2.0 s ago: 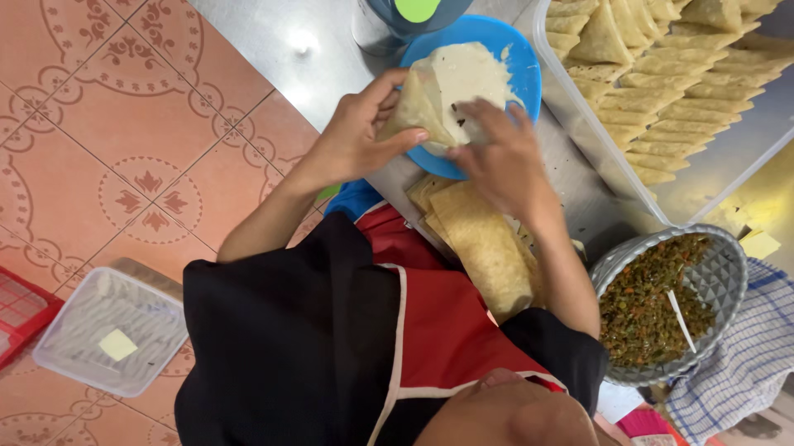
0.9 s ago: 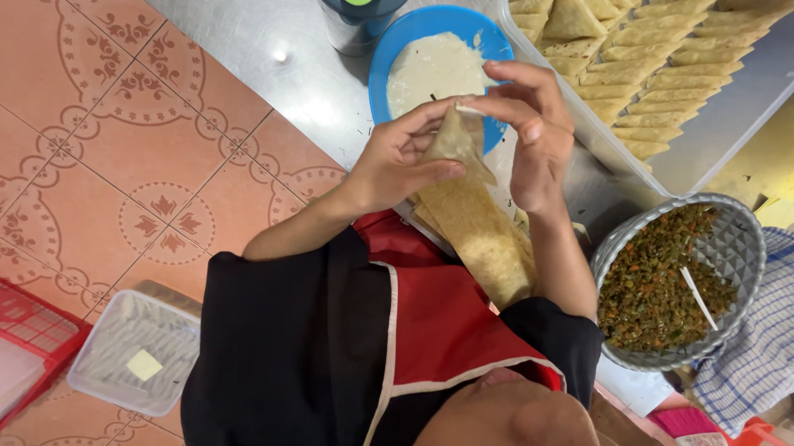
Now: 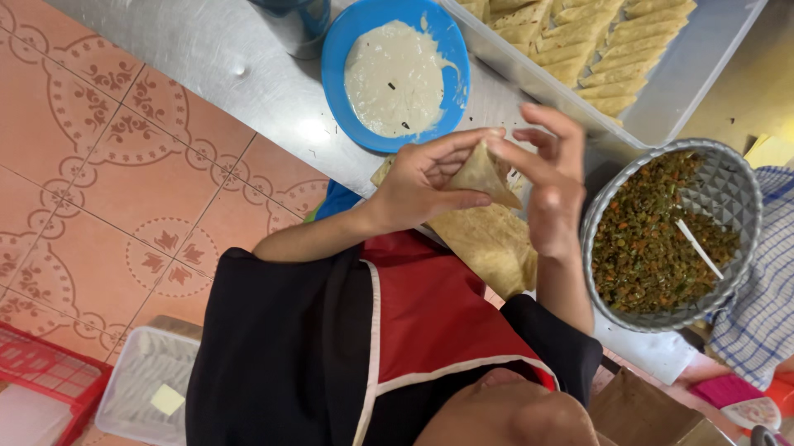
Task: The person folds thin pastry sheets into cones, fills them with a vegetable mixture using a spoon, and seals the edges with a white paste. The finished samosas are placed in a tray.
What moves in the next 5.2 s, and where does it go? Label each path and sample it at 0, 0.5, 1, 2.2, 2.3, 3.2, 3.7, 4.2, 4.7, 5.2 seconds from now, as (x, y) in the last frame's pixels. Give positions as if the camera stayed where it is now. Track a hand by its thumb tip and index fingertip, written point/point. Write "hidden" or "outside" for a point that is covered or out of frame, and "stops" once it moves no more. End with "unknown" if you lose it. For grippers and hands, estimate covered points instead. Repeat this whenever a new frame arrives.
folded triangular samosa: (481, 177) (487, 163) (497, 190) (521, 216) (521, 216) (510, 210) hidden hidden hidden hidden
pastry sheet / samosa wrapper: (484, 242) (484, 242) (484, 242) (484, 242) (484, 242) (484, 242) (484, 242) (484, 242) (484, 242) (467, 233)
left hand: (483, 199)/(496, 128) (487, 187)/(494, 128) (489, 187)/(506, 162) (502, 197)/(500, 188) (500, 195)/(500, 188) (504, 225)/(522, 203) unknown
right hand: (557, 196)/(499, 154) (529, 209)/(540, 180) (511, 196)/(544, 186) (519, 227)/(556, 218) (521, 226)/(556, 216) (530, 228)/(557, 217) (514, 212)/(529, 197) (516, 209)/(531, 194) (506, 245)/(532, 220) (506, 263)/(525, 246)

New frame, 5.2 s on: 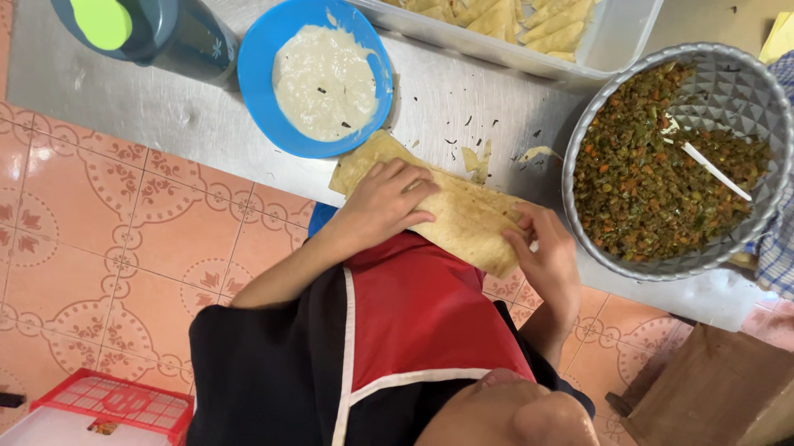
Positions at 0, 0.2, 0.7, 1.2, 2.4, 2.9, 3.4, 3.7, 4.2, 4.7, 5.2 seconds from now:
pastry sheet / samosa wrapper: (449, 211) (442, 195) (518, 220) (511, 213) (501, 193) (543, 142) (554, 151) (542, 168) (519, 191) (545, 187) (508, 219)
left hand: (430, 222)/(433, 190) (476, 240)/(475, 215) (510, 227)/(502, 214) (529, 240)/(518, 216) (516, 213)/(540, 149) (522, 170)/(560, 101) (491, 166)/(513, 147) (490, 155)/(518, 131) (490, 177)/(534, 156) (494, 192)/(539, 170) (461, 227)/(488, 207)
right hand: (506, 232)/(520, 209) (533, 216)/(553, 207) (551, 222)/(550, 204) (528, 226)/(557, 202) (525, 192)/(590, 161) (566, 151)/(648, 128) (598, 146)/(658, 109) (567, 183)/(611, 148) (533, 176)/(534, 131) (546, 198)/(604, 203) (550, 270)/(551, 234)

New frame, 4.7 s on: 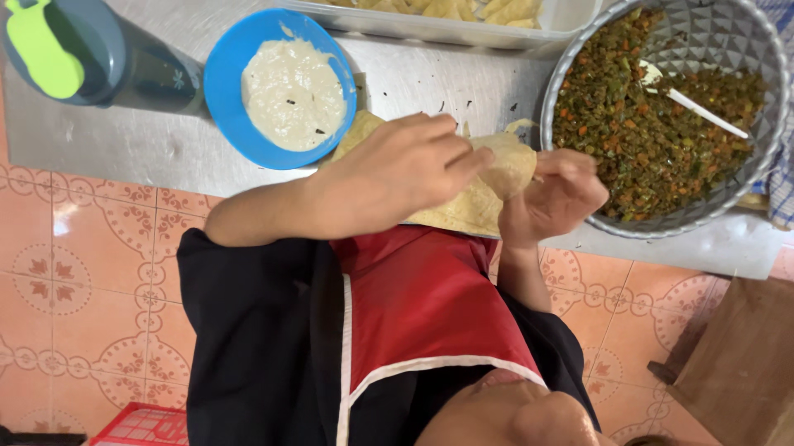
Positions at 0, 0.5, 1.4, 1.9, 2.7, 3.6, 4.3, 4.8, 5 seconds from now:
pastry sheet / samosa wrapper: (504, 164) (478, 202) (459, 115) (497, 107) (589, 91) (630, 86) (606, 68) (624, 97) (636, 116)
white plastic spoon: (697, 108) (697, 108) (740, 78) (692, 114) (692, 137) (787, 131) (723, 134) (759, 140) (682, 102)
left hand: (447, 182)/(487, 150) (429, 221)/(452, 196) (460, 179)/(480, 105) (496, 161)/(530, 80) (567, 140)/(601, 73) (623, 144)/(662, 65) (595, 121)/(638, 42) (603, 143)/(655, 67) (616, 169)/(664, 91)
right hand: (513, 174)/(571, 167) (524, 248)/(516, 212) (785, 95)/(777, 79) (737, 108)/(740, 106) (733, 128)/(749, 122) outside (779, 143)/outside (781, 166)/outside (658, 154)/(692, 131)

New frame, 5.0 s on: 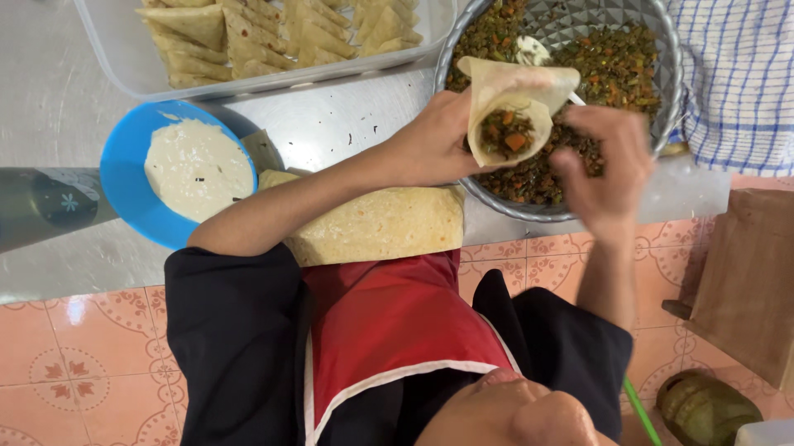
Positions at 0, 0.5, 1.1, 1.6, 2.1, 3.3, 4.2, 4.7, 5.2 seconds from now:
pastry sheet / samosa wrapper: (512, 111) (534, 137) (540, 138) (542, 138) (529, 130) (384, 166) (342, 196) (332, 171) (261, 236)
left hand: (514, 163)/(526, 83) (483, 137)/(486, 117) (534, 206)/(527, 166) (490, 200)/(499, 170) (484, 184)/(459, 141) (387, 189)/(371, 151) (347, 237)/(322, 227) (312, 203)/(299, 195) (278, 260)/(257, 219)
right hand: (549, 138)/(572, 108) (542, 179)/(557, 140) (535, 174)/(543, 143) (543, 179)/(549, 134) (546, 149)/(549, 131) (402, 188)/(462, 125) (361, 209)/(373, 137) (342, 192)/(370, 137) (273, 240)/(248, 214)

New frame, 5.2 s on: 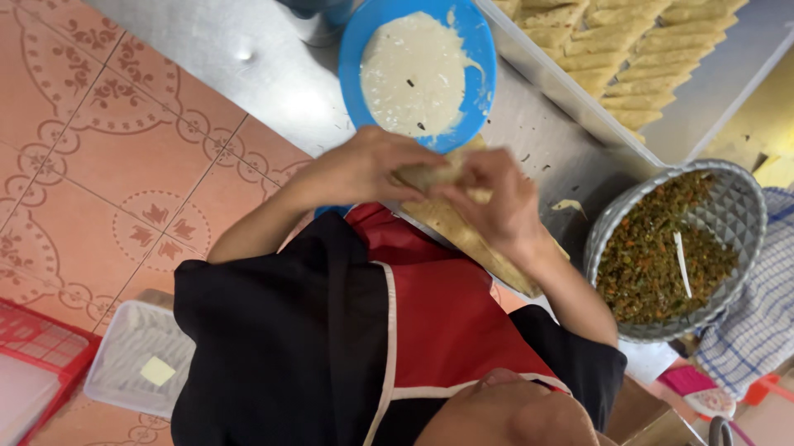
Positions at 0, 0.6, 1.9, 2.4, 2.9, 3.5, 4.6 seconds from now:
pastry sheet / samosa wrapper: (440, 173) (396, 99) (442, 116) (457, 95) (462, 123) (477, 132) (523, 205)
left hand: (424, 201)/(449, 157) (402, 133)/(398, 73) (439, 156)/(451, 95) (461, 130)/(469, 55) (463, 162)/(477, 85) (471, 178)/(489, 84) (509, 208)/(551, 183)
right hand: (443, 185)/(472, 154) (523, 72)/(497, 91) (541, 102)/(461, 111) (441, 182)/(436, 152) (522, 163)/(518, 141) (543, 154)/(469, 153) (550, 196)/(587, 172)

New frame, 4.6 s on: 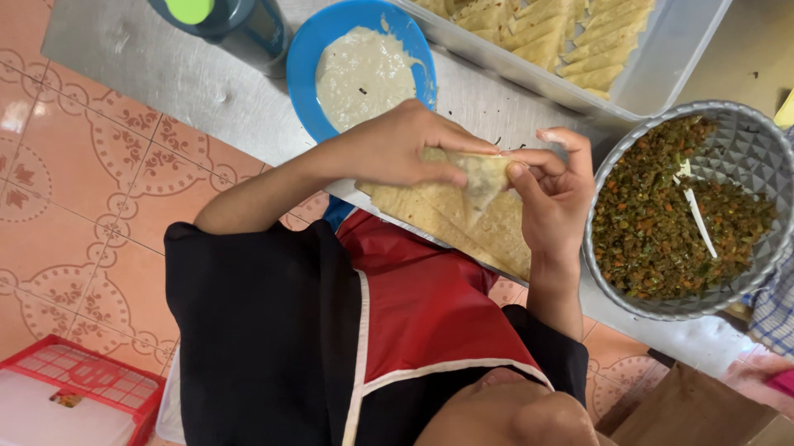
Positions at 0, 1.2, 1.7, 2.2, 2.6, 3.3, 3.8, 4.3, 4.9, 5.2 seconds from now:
thin pastry sheet: (459, 221) (459, 221) (459, 221) (459, 221) (454, 205) (496, 247) (471, 215) (455, 200) (507, 238) (667, 336)
right hand: (514, 166)/(543, 134) (518, 186)/(535, 158) (513, 188)/(528, 164) (504, 196)/(515, 181) (505, 200)/(523, 182) (593, 278)/(598, 280) (486, 233)/(512, 213) (447, 214)/(483, 182) (631, 297)/(636, 282) (691, 334)/(709, 324)

